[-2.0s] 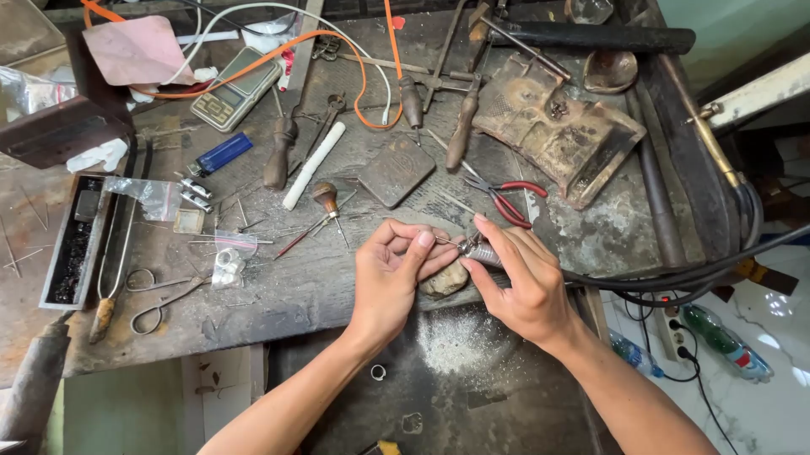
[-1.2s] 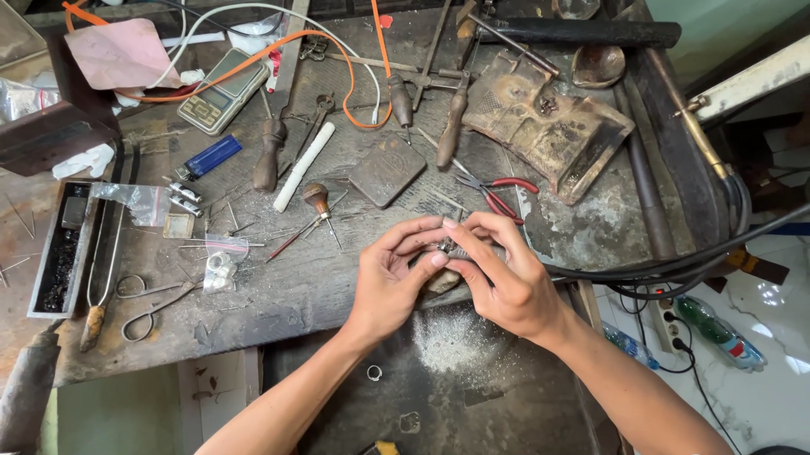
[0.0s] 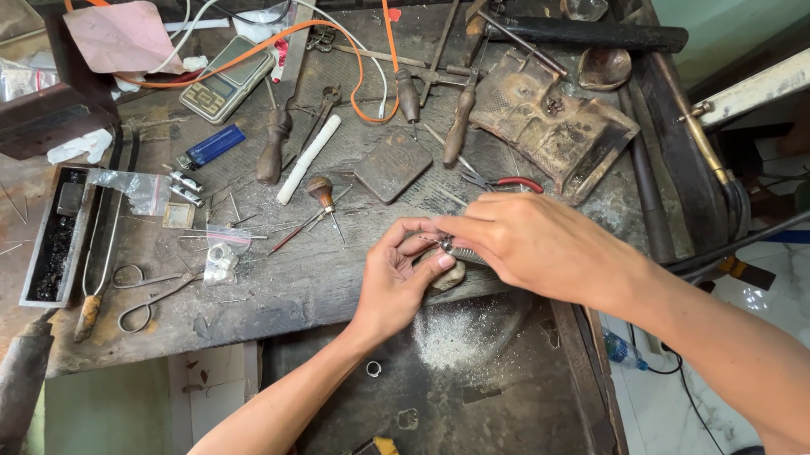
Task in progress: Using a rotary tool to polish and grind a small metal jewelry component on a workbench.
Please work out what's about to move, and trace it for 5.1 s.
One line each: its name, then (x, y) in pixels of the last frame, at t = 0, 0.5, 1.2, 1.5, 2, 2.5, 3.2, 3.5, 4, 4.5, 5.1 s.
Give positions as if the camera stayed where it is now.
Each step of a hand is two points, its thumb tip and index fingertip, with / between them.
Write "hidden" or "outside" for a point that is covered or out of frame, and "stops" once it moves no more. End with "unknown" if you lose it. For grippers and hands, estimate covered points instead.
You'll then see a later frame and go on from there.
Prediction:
silver rotary tool handpiece: (471, 254) (480, 253) (471, 251) (460, 252) (490, 255) (490, 256) (470, 253) (451, 248) (474, 254) (490, 257) (478, 255)
small metal chuck key: hidden (455, 237) (486, 237) (499, 237) (517, 237) (506, 217) hidden hidden hidden (457, 223) (471, 234)
right hand: (460, 248)/(431, 219) (501, 228)/(463, 221) (502, 234)/(481, 238) (472, 236)/(462, 245) (529, 238)/(512, 231) (516, 230)/(513, 226) (474, 238)/(470, 242) (456, 237)/(427, 212) (489, 234)/(461, 243) (472, 226)/(458, 223) (491, 240)/(480, 236)

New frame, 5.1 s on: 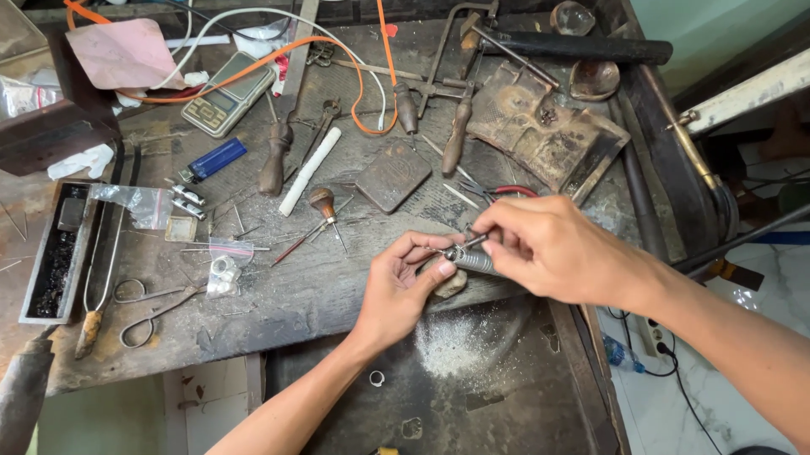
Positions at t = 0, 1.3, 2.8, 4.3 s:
left hand: (452, 266)/(451, 244) (444, 259)/(441, 254) stops
right hand: (492, 247)/(481, 243) (469, 251)/(427, 235) (479, 240)/(490, 248) (471, 246)/(468, 265)

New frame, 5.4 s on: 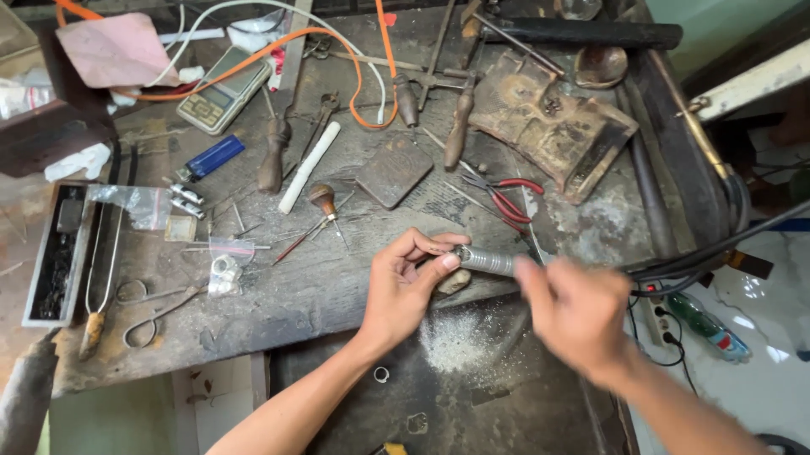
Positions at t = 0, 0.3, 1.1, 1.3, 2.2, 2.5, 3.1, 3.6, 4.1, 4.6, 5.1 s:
silver rotary tool handpiece: (492, 262) (536, 310) (553, 232) (550, 235) (535, 232) (528, 233) (541, 227) (547, 229) (544, 228) (541, 230) (539, 236)
small silver ring: (381, 374) (381, 374) (381, 374) (381, 374) (381, 374) (381, 374) (381, 374) (386, 377) (433, 259) (449, 244) (451, 245)
white wax stick: (309, 167) (309, 167) (309, 167) (309, 167) (421, 229) (440, 239) (296, 186) (291, 202) stops
left hand: (455, 256)/(446, 253) (499, 325)/(494, 329) (333, 315)/(325, 272) (320, 238)/(308, 200) (414, 263)/(418, 236) (435, 271)/(437, 247) (296, 221)/(289, 195) (366, 423)/(395, 378) (440, 258)/(449, 247) (444, 248)/(454, 236) (445, 247)/(451, 241)
right hand: (520, 262)/(549, 306) (571, 312)/(525, 285) (540, 231)/(560, 212) (532, 231)/(562, 212) (524, 236)/(548, 216) (516, 239)/(542, 218) (525, 232)/(552, 211) (528, 234)/(550, 214) (534, 231)/(559, 209) (530, 239)/(561, 221) (519, 251)/(557, 233)

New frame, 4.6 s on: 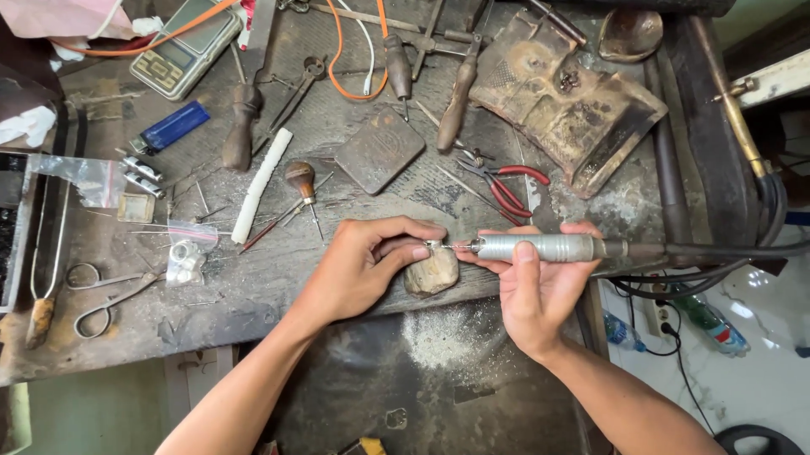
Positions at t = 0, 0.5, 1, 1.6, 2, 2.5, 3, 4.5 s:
silver rotary tool handpiece: (537, 248) (536, 261) (532, 265) (546, 234) (469, 201) stops
short wooden-handled awl: (399, 68) (399, 68) (399, 68) (399, 68) (399, 68) (389, 52) (477, 221) (474, 262)
left hand: (427, 250)/(440, 236) (429, 248)/(436, 241) (429, 248)/(433, 245) (428, 249)/(433, 245) (428, 252)/(419, 256) (421, 251)/(420, 255) (427, 253)/(420, 255) (429, 250)/(427, 255)
right hand: (527, 244)/(564, 226) (512, 258)/(558, 242) (506, 263)/(554, 251) (538, 237)/(566, 218) (530, 254)/(512, 245) (401, 106)/(396, 108) (452, 213)/(431, 185) (459, 256)/(451, 262)

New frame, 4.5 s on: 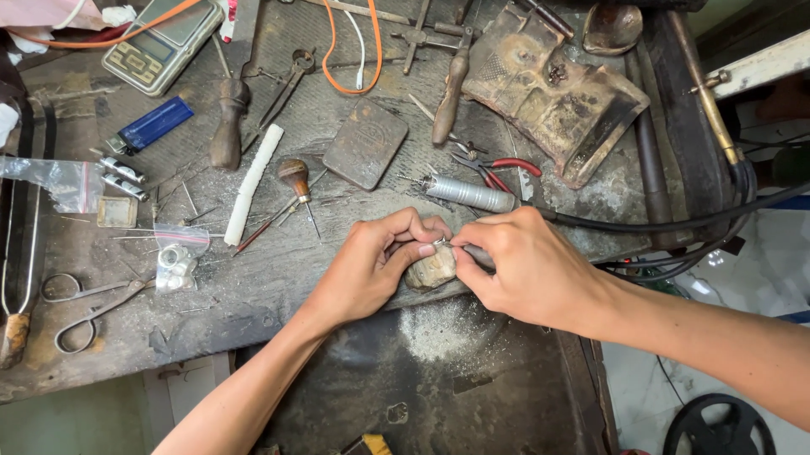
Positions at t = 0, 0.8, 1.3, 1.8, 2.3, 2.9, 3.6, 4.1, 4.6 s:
small silver ring: (439, 243) (441, 245) (440, 244) (439, 241) (430, 228) (442, 240) (440, 241) (443, 242) (436, 244)
left hand: (433, 245)/(431, 250) (433, 247)/(430, 252) (436, 246)/(431, 253) (432, 245)/(430, 248) (421, 223)/(438, 211) (436, 245)/(440, 240) (432, 245)/(433, 245) (434, 247)/(431, 250) (434, 248)/(430, 253)
right hand: (463, 249)/(454, 256) (464, 257)/(489, 264) (457, 251)/(472, 270) (457, 251)/(483, 258) (471, 241)/(455, 239) (466, 247)/(447, 245) (463, 248)/(442, 244) (463, 250)/(463, 258) (461, 254)/(479, 257)

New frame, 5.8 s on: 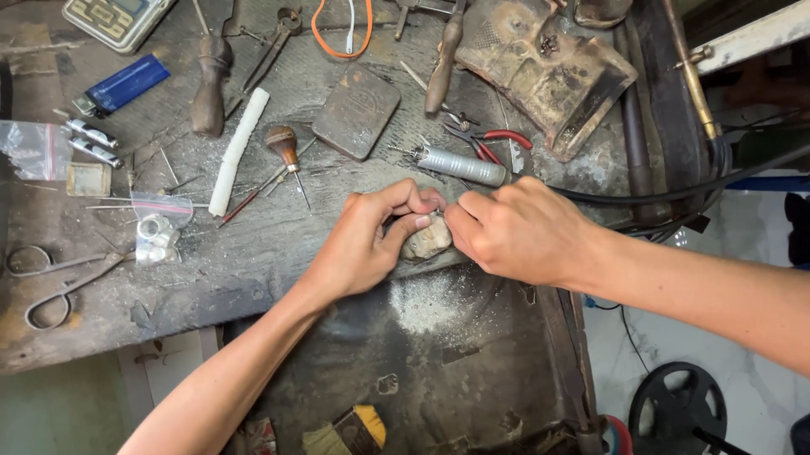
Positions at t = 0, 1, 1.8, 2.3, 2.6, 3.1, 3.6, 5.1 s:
silver rotary tool handpiece: (462, 167) (457, 168) (582, 277) (641, 246) (588, 204) (540, 229) (528, 235) (524, 231)
left hand: (432, 220)/(428, 221) (424, 214)/(439, 197) (423, 217)/(424, 195) (427, 221)/(431, 212) (430, 217)/(437, 200) (431, 213)/(416, 221) (432, 212)/(415, 220) (437, 215)/(433, 218)
right hand: (451, 224)/(473, 227) (481, 172)/(479, 133) (597, 302)/(629, 261) (684, 241)/(670, 231) (583, 209)/(615, 179) (521, 231)/(571, 221) (509, 235)/(563, 225) (485, 225)/(523, 205)

